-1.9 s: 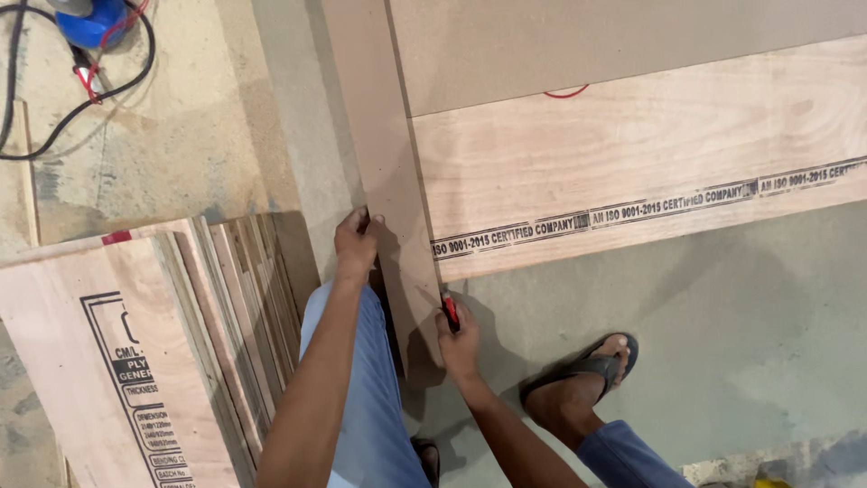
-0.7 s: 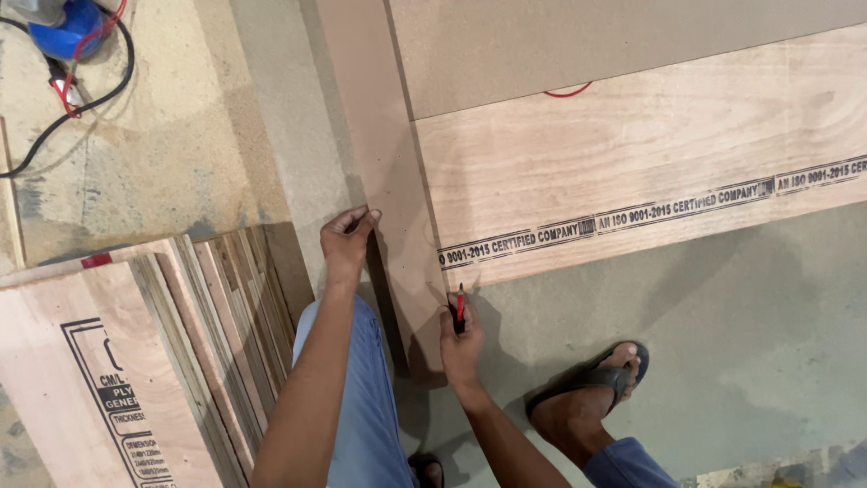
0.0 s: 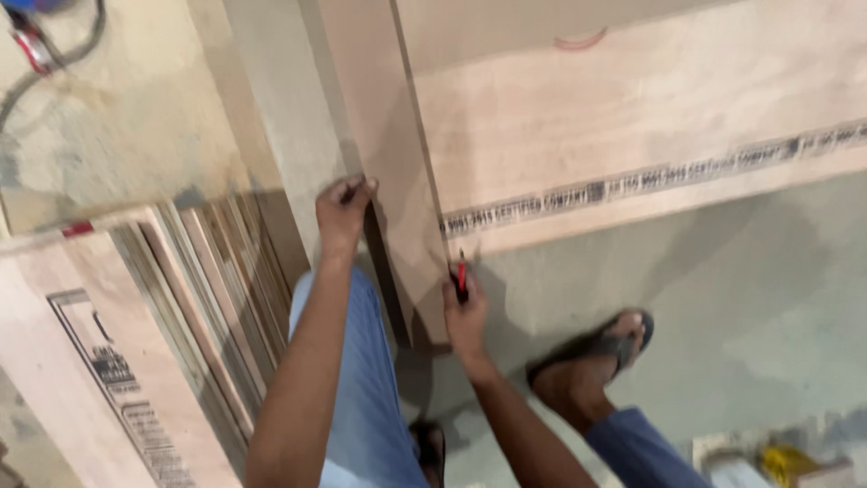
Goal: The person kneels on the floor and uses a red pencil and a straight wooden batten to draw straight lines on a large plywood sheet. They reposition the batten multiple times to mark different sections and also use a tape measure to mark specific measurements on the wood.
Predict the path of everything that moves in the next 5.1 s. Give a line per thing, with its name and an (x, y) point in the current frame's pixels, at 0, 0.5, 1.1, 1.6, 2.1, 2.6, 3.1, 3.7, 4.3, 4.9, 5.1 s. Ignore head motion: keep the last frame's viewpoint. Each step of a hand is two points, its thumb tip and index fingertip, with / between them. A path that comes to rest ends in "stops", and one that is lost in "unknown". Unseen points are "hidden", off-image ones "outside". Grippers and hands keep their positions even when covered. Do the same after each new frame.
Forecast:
red pencil: (462, 275) (457, 273) (459, 272) (472, 277) (493, 195) (491, 182) (444, 177) (470, 259) (422, 70) (422, 94) (427, 130)
long brown wooden batten: (382, 98) (392, 147) (394, 153) (395, 143) (369, 67) (387, 103) (391, 100) (382, 95) (364, 56) stops
left hand: (373, 185)/(367, 184) (377, 197)/(373, 199) (378, 198)/(373, 199) (379, 191)/(357, 169) (403, 182)/(385, 85) (406, 180)/(385, 85) (399, 170)/(384, 79) (403, 178)/(383, 82) (405, 174)/(384, 84) (404, 174)/(385, 82) (398, 167)/(383, 77)
right hand: (446, 282)/(450, 270) (449, 285)/(448, 273) (452, 285)/(449, 274) (466, 284)/(464, 269) (494, 226)/(490, 203) (512, 212)/(504, 189) (463, 208)/(452, 182) (492, 282)/(469, 254) (444, 102)/(429, 68) (447, 138)/(429, 104) (458, 167)/(438, 138)

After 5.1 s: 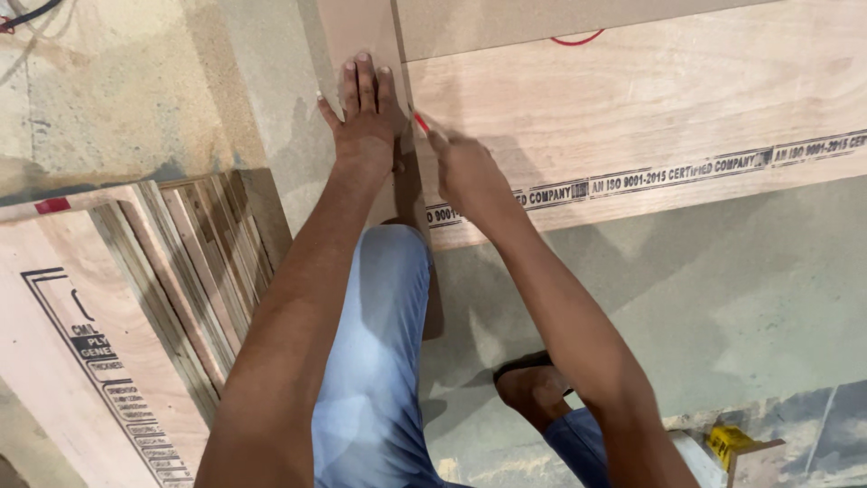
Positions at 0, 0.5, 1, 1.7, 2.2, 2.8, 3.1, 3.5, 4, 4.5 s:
red pencil: (423, 125) (459, 182) outside outside (431, 175) (435, 64) outside outside (461, 281) (527, 270)
long brown wooden batten: (362, 43) (362, 37) outside (350, 3) (361, 38) (355, 24) (348, 10) (347, 1) (371, 69) (348, 45)
left hand: (392, 157)/(380, 66) (395, 165)/(385, 59) (379, 97)/(381, 28) (387, 138)/(382, 39) (383, 141)/(383, 32) (377, 115)/(383, 28) (378, 118)/(382, 35) (392, 96)/(382, 36) (404, 162)/(400, 132) (384, 254)/(387, 269)
right hand: (452, 164)/(434, 134) (492, 220)/(473, 189) (424, 16)/outside outside (455, 227)/(443, 191) (456, 127)/(451, 83) outside outside (467, 299)/(464, 289) (535, 297)/(536, 291)

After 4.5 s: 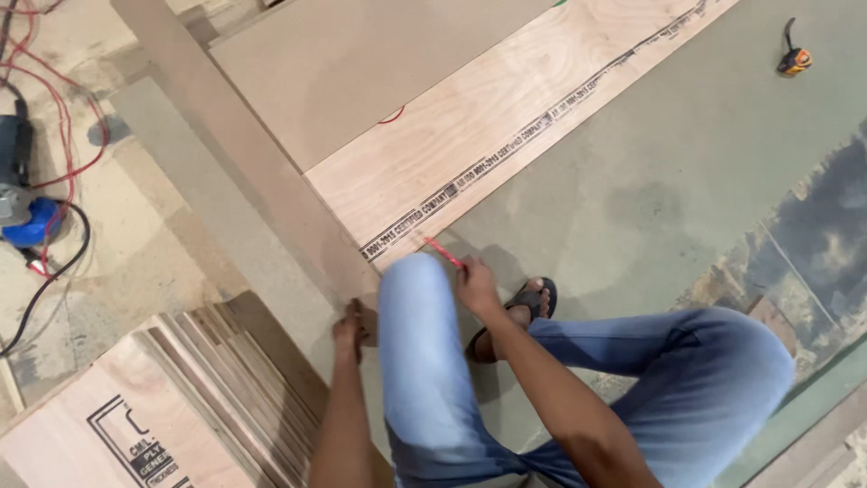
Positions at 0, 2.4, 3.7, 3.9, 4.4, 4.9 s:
red pencil: (446, 253) (415, 174) (694, 39) (655, 27) (633, 23) (660, 63)
long brown wooden batten: (264, 176) (96, 468) hidden hidden hidden hidden
right hand: (462, 268)/(462, 265) (440, 190)/(437, 184) (684, 40)/(681, 31) (648, 25)/(645, 18) (619, 23)/(615, 15) (645, 57)/(640, 46)

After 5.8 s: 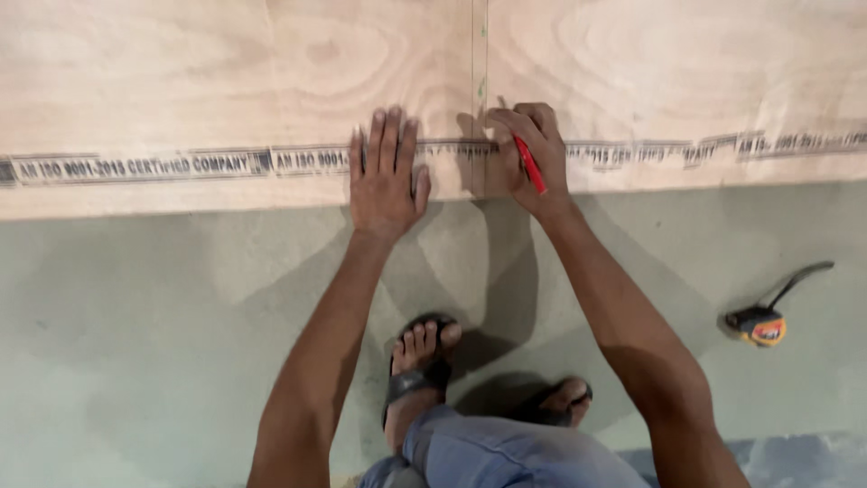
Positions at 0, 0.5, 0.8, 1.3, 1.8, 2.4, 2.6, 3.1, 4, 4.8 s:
red pencil: (527, 160) (500, 197) (462, 201) (528, 192) (647, 181) outside outside outside outside (644, 15)
left hand: (425, 167)/(412, 117) (412, 229)/(407, 191) (408, 227)/(398, 186) (405, 225)/(387, 184) (422, 176)/(414, 141) outside outside outside outside outside
right hand: (511, 135)/(498, 110) (471, 202)/(464, 191) (444, 209)/(432, 195) (501, 201)/(495, 186) (613, 175)/(606, 159) outside outside outside outside (614, 12)/outside

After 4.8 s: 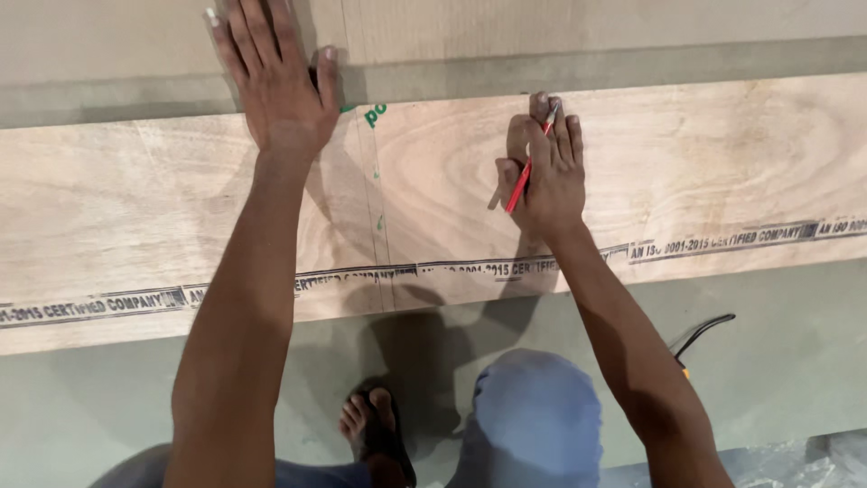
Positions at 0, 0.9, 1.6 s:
red pencil: (530, 163) (649, 295) outside
yellow and black tape measure: (681, 369) (786, 330) outside
plain brown MDF board: (379, 24) outside outside
left hand: (325, 48)/outside (351, 98)/(338, 30) outside
right hand: (502, 158)/(530, 118) (622, 278)/(664, 255) outside

